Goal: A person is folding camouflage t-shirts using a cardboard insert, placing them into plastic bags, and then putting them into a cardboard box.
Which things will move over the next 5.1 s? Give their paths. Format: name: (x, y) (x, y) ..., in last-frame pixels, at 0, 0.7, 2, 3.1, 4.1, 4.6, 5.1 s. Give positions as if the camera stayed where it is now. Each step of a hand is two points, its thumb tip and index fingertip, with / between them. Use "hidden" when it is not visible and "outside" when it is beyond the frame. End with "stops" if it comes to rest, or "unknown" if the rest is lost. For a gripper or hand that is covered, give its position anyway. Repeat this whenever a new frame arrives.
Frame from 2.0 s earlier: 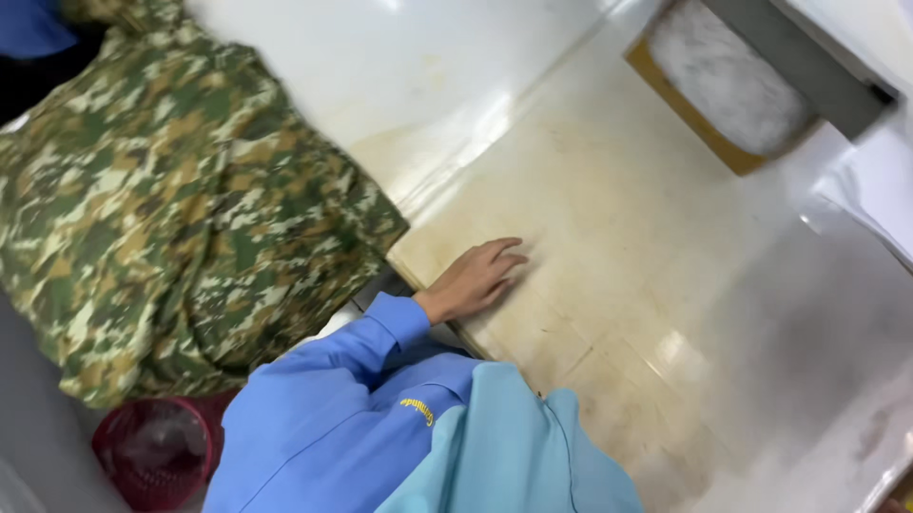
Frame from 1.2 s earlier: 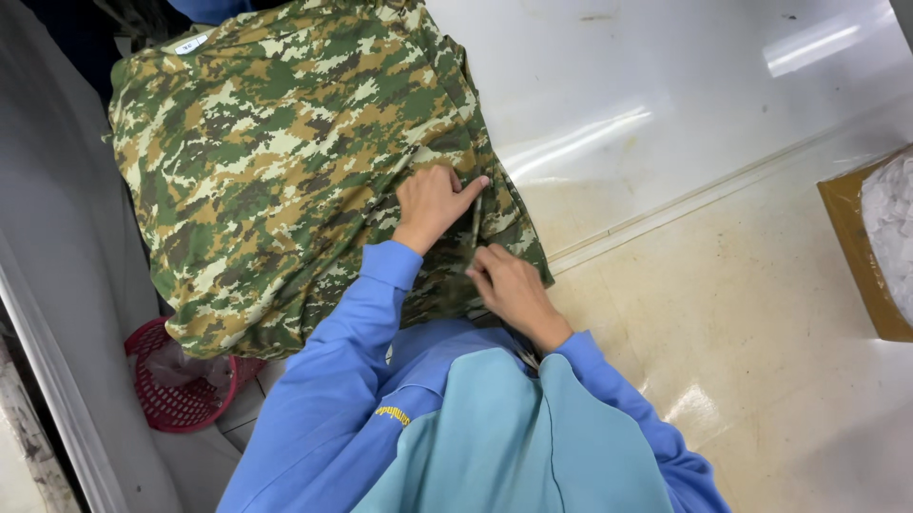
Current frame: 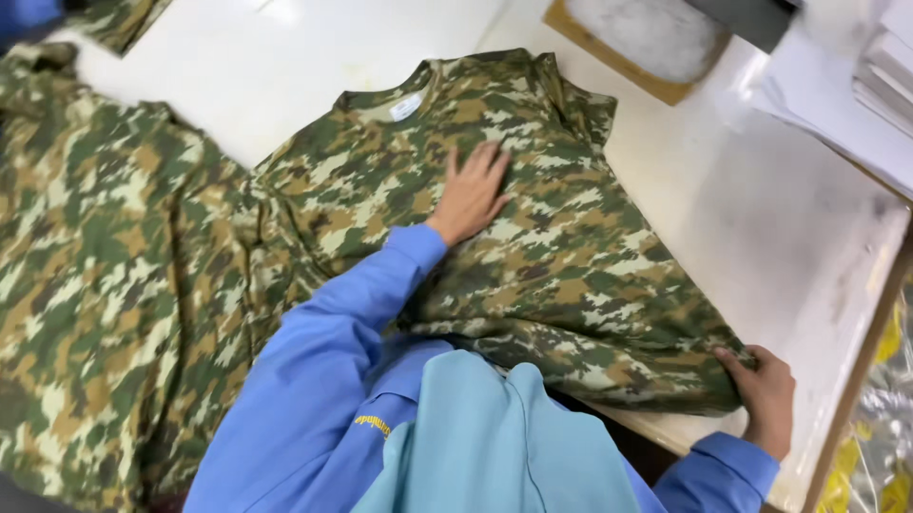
camouflage t-shirt: (499, 235) (514, 244) (566, 168) (553, 229) (554, 220) stops
left hand: (515, 209)/(508, 163) (548, 125)/(533, 109) (279, 112)/(288, 90) (502, 65)/(502, 36) (366, 263)/(340, 230) (334, 243)/(327, 244) (324, 243)/(323, 242)
right hand: (717, 357)/(728, 363) (765, 378)/(770, 374) (821, 429)/(824, 404) (755, 183)/(779, 173) outside outside outside

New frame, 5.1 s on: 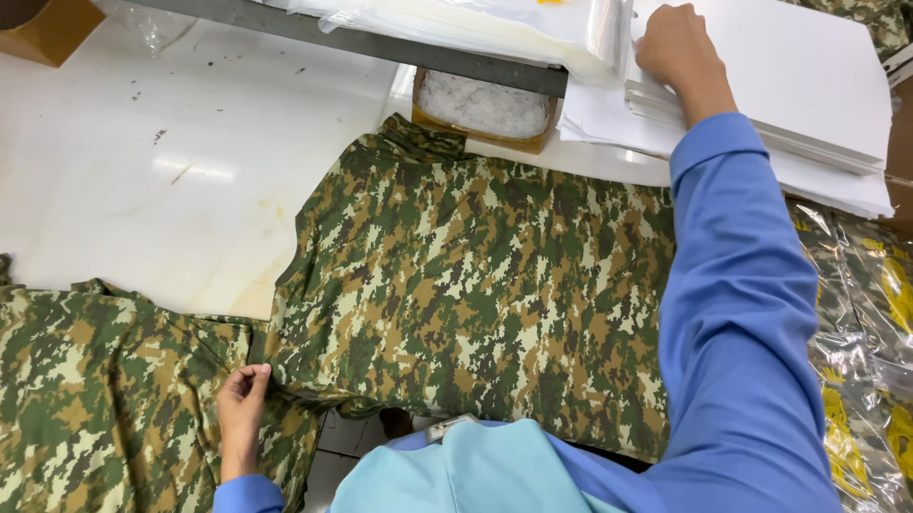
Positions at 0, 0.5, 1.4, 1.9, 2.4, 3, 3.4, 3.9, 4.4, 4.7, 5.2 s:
white cardboard insert: (763, 71) (766, 76) (471, 217) (347, 240) (415, 221) (354, 278) (329, 279) (333, 273) (336, 272) (339, 273) (345, 274)
spare white cardboard inserts: hidden (777, 87) (625, 125) (747, 80) hidden hidden hidden hidden hidden hidden hidden
left hand: (267, 377)/(267, 376) (252, 376)/(237, 366) (397, 263)/(391, 271) (314, 276)/(312, 302) (434, 324)/(439, 320) (285, 328)/(278, 313) (256, 333)/(240, 320) (258, 324)/(236, 310) (259, 327)/(230, 311) stops
right hand: (654, 51)/(659, 67) (746, 47)/(745, 55) (583, 297)/(595, 281) (779, 120)/(809, 127) (524, 282)/(511, 266) (466, 305)/(481, 292) (454, 310)/(484, 273) stops

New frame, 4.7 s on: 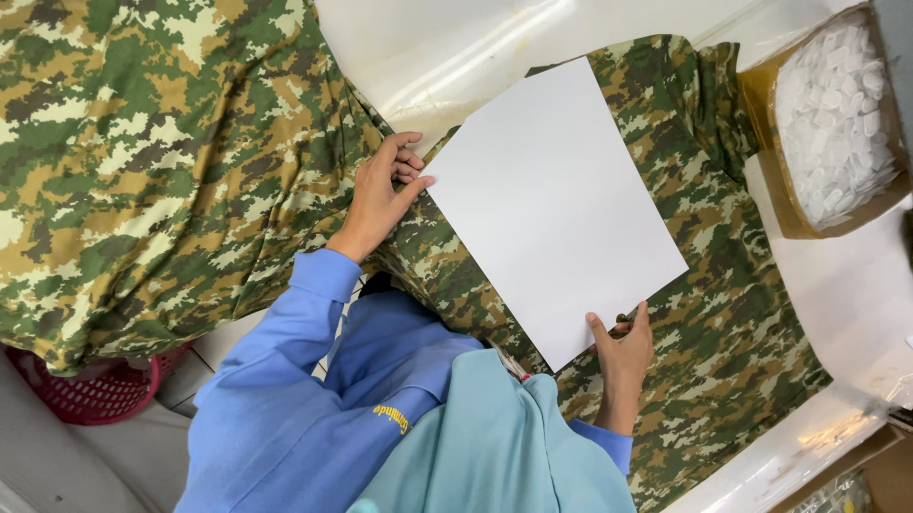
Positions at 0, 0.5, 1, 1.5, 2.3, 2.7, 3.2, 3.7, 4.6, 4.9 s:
camouflage t-shirt: (663, 302) (663, 302) (663, 302) (662, 342) (633, 308) (639, 327) (616, 302) (625, 281) (612, 288) (619, 305)
white cardboard insert: (553, 211) (555, 217) (573, 223) (573, 231) (553, 167) stops
left hand: (431, 187)/(419, 143) (433, 191)/(419, 151) (397, 260)/(383, 238) (462, 294)/(439, 297) (474, 192)/(468, 125) (587, 252)/(627, 228) (604, 292)/(610, 285) (595, 291)/(630, 305) (764, 103)/(762, 62) (660, 193)/(675, 191)
right hand: (594, 324)/(647, 315) (597, 327)/(649, 321) (628, 330)/(668, 300) (602, 322)/(610, 279) (586, 330)/(636, 291) (588, 349)/(630, 329) outside/(687, 509) (731, 485)/(730, 490) (844, 394)/(870, 392) (791, 478)/(796, 477)

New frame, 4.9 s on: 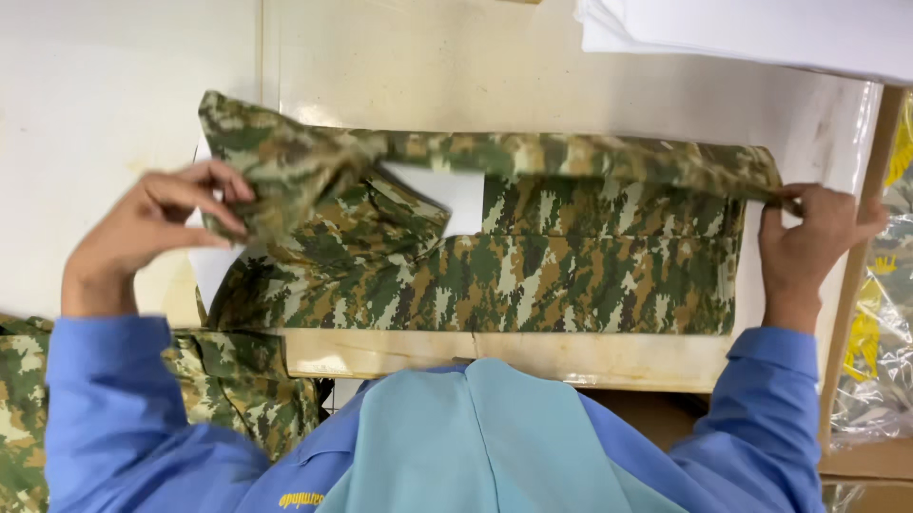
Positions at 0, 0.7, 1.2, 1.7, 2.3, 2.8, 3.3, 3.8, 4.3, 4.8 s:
camouflage t-shirt: (485, 228) (483, 245) (526, 252) (510, 268) (450, 289) (444, 278) (446, 300) (474, 292) (484, 272) (485, 247)
left hand: (237, 252)/(246, 234) (449, 259)/(453, 253) (518, 293)/(532, 251) (339, 337)/(337, 312) (312, 272)/(307, 275) (283, 178)/(278, 175) (312, 319)/(292, 298) (299, 275)/(308, 282) (301, 274)/(305, 278) (297, 265)/(306, 274)
right hand: (777, 209)/(777, 205) (752, 281)/(735, 274) (705, 250)/(729, 215) (467, 316)/(453, 313) (329, 312)/(328, 310) (312, 311)/(311, 316) (318, 310)/(303, 293) (327, 308)/(309, 294) (355, 318)/(330, 305) (407, 33)/(373, 13)

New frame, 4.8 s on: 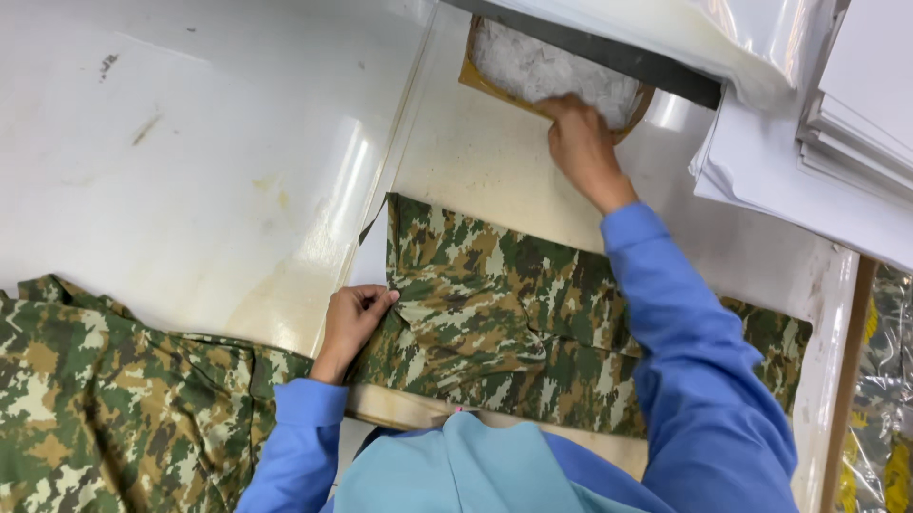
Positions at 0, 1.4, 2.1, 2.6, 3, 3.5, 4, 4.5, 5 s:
camouflage t-shirt: (571, 321) (498, 376) (482, 366) (542, 360) (501, 344) (506, 324) (615, 428) (511, 333) (486, 338)
white cardboard insert: (371, 259) (371, 259) (371, 259) (371, 259) (371, 259) (371, 259) (470, 254) (463, 213) (506, 204)
small clear plastic clip: hidden (356, 324) (338, 335) (334, 317) (334, 317) (334, 317) (334, 317) hidden hidden
left hand: (398, 300)/(399, 309) (383, 323)/(382, 306) (381, 319)/(374, 318) (363, 294)/(367, 277) (387, 298)/(376, 266) (529, 380)/(541, 338) (583, 465)/(612, 450) (452, 326)/(444, 333) (447, 266)/(431, 257)
right hand: (558, 144)/(534, 124) (380, 312)/(367, 314) (366, 313)/(347, 330) (400, 327)/(352, 322) (661, 366)/(678, 349) (707, 407)/(710, 398) unknown

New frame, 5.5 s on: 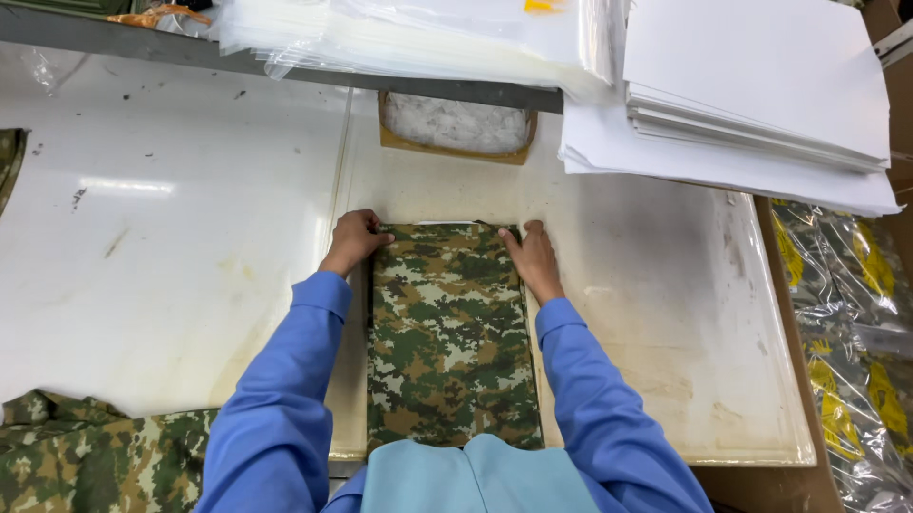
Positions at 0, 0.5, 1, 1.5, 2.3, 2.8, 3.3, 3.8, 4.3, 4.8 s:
camouflage t-shirt: (451, 335) (476, 257) (452, 292) (450, 297) stops
white cardboard insert: (435, 222) (473, 282) (459, 403) hidden hidden hidden hidden hidden hidden hidden
clear plastic bag with yellow print: (442, 17) (442, 17) (442, 17) (442, 17) (442, 17) (442, 17) outside outside outside (520, 304)
left hand: (393, 245)/(381, 237) (342, 310)/(348, 295) (441, 433)/(449, 397) (463, 423)/(468, 415) (474, 433)/(479, 413) (377, 418)/(385, 402) (308, 367)/(319, 356) (282, 105)/(288, 77) (346, 44)/outside (396, 299)/(426, 260)
right hand: (506, 237)/(526, 238) (621, 305)/(634, 298) (543, 403)/(531, 391) (405, 319)/(390, 294) (384, 217)/(374, 203) (383, 4)/(375, 3) outside/(379, 2) outside outside (497, 411)/(498, 360)

